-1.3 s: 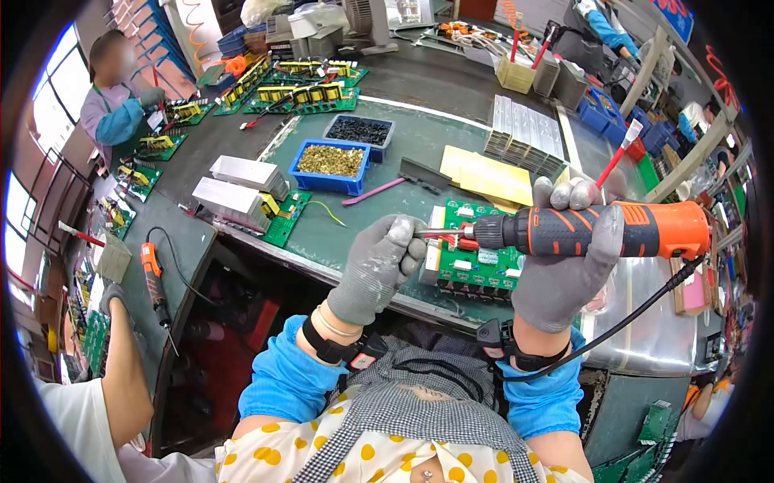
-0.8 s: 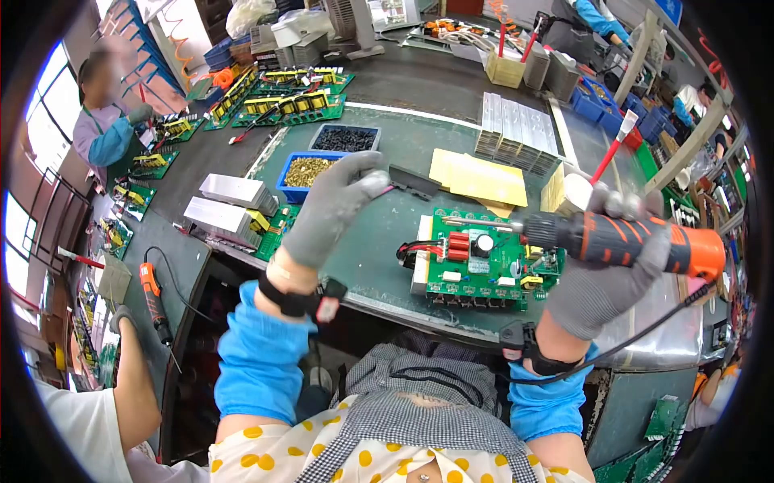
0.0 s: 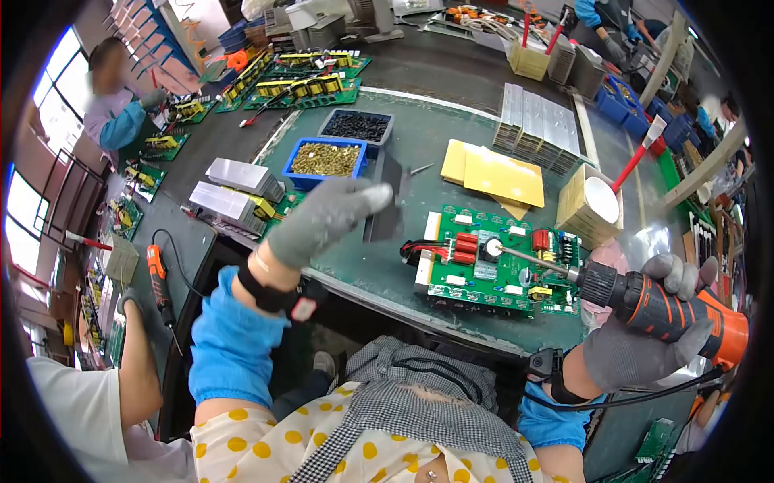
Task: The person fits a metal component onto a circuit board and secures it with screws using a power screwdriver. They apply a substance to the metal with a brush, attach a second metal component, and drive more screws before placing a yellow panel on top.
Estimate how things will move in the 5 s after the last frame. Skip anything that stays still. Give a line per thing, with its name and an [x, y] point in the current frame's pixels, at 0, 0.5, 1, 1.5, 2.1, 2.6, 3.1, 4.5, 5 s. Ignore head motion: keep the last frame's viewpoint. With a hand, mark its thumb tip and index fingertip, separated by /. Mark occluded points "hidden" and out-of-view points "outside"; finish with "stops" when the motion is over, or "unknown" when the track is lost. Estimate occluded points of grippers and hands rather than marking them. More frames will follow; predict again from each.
orange and black power screwdriver: [653, 309] [648, 319] [629, 280] [582, 202] [552, 151] [473, 77] [514, 129] [576, 204] [574, 209]
black metal end plate: [383, 199] [405, 238] [415, 230] [413, 237] [410, 239] [411, 239] [400, 245] stops
left hand: [390, 192]/[394, 210] [407, 234]/[406, 246] [415, 229]/[418, 238] [414, 231]/[418, 238] [414, 233]/[413, 240] [416, 230]/[417, 237] [333, 182]/[376, 199] [396, 253]/[393, 243] [404, 257]/[392, 237]
right hand: [700, 330]/[701, 256] [691, 344]/[702, 258] [682, 293]/[674, 202] [553, 176]/[587, 134] [486, 150]/[524, 96] [412, 108]/[438, 67] [546, 81]/[484, 21] [604, 189]/[583, 94] [598, 184]/[593, 110]

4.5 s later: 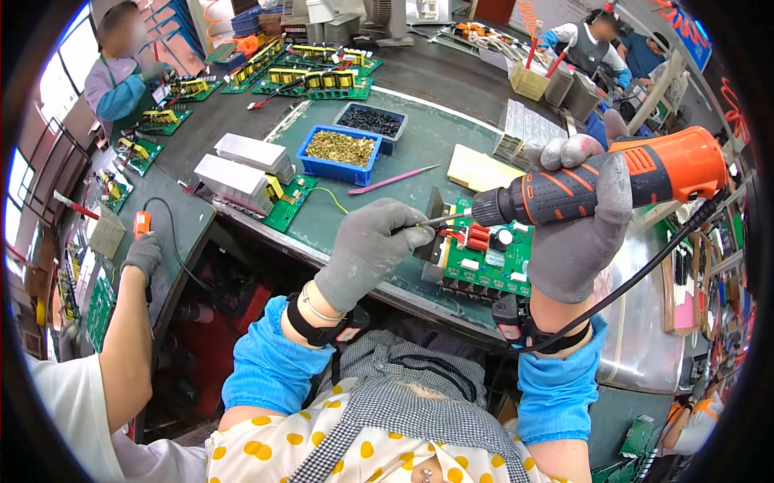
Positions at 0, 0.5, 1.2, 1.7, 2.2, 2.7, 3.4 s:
orange and black power screwdriver: [595, 186] [592, 192] [585, 203] [547, 154] [513, 128] [577, 128] [617, 350]
black metal end plate: [431, 223] [431, 223] [430, 235] [432, 237] [432, 241] [433, 237] [431, 227]
left hand: [422, 234]/[419, 225] [428, 239]/[419, 218] [434, 279]/[454, 194] [431, 278]/[452, 206] [432, 276]/[452, 217] [432, 275]/[451, 207] [401, 294]/[404, 204]
right hand: [619, 170]/[600, 113] [614, 169]/[605, 125] [583, 192]/[584, 142] [484, 180]/[500, 128] [463, 165]/[458, 114] [588, 130]/[536, 83] [625, 343]/[626, 331]

